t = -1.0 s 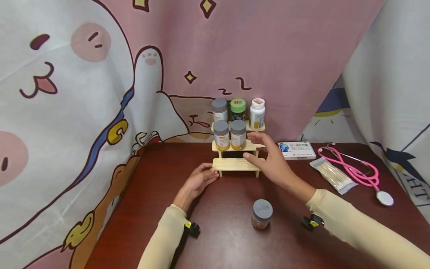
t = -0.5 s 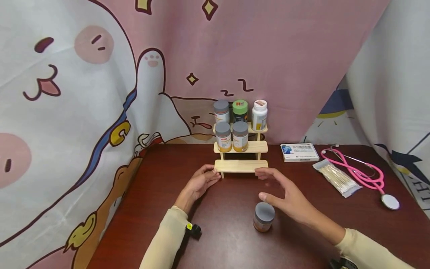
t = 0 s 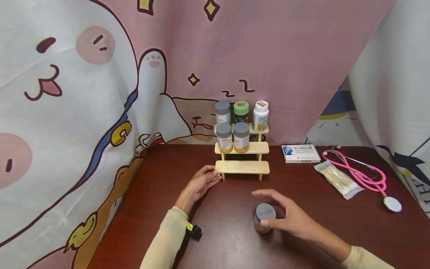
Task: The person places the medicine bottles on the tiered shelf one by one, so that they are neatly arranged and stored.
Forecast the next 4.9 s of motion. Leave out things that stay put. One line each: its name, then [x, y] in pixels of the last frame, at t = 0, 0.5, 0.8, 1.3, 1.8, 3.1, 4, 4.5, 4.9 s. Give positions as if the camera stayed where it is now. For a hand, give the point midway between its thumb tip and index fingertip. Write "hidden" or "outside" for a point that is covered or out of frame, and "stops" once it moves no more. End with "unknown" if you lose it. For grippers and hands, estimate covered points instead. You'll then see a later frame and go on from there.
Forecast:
gray-capped medicine bottle: [264, 218] [264, 218] [264, 218] [264, 218] [263, 220] [268, 166] [263, 142] [261, 139] [260, 138]
right hand: [263, 207] [267, 212] [269, 213] [267, 214] [266, 217] [271, 159] [265, 132] stops

